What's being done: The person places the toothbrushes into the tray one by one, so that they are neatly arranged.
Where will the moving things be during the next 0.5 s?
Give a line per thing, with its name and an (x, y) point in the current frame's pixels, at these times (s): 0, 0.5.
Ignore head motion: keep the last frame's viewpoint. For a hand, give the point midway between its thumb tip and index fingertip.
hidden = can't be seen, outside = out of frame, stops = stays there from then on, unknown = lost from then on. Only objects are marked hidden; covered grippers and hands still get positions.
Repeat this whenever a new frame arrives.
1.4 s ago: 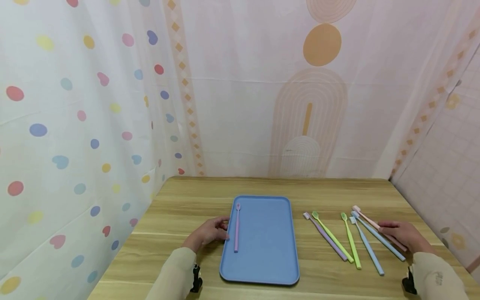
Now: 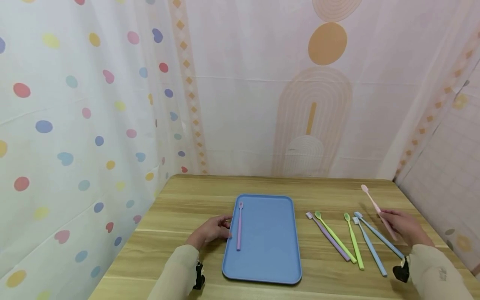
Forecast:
pink toothbrush: (379, 212) (364, 206)
right hand: (367, 211) (352, 205)

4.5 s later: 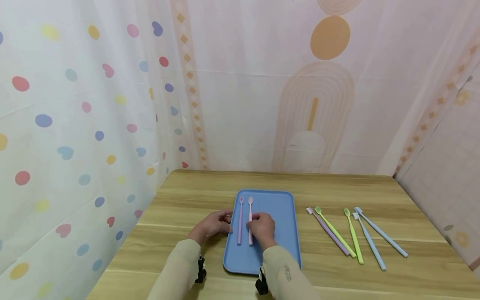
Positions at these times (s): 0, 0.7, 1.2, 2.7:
right hand: (239, 220) (237, 220) (238, 217) (277, 199)

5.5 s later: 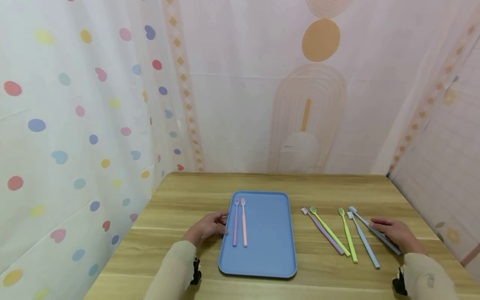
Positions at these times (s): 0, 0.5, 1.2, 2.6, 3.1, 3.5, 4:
light blue toothbrush: (374, 230) (374, 230) (374, 230) (373, 223) (354, 212) (337, 207) (315, 204)
right hand: (357, 219) (356, 221) (355, 222) (355, 214) (337, 208) (322, 202) (301, 199)

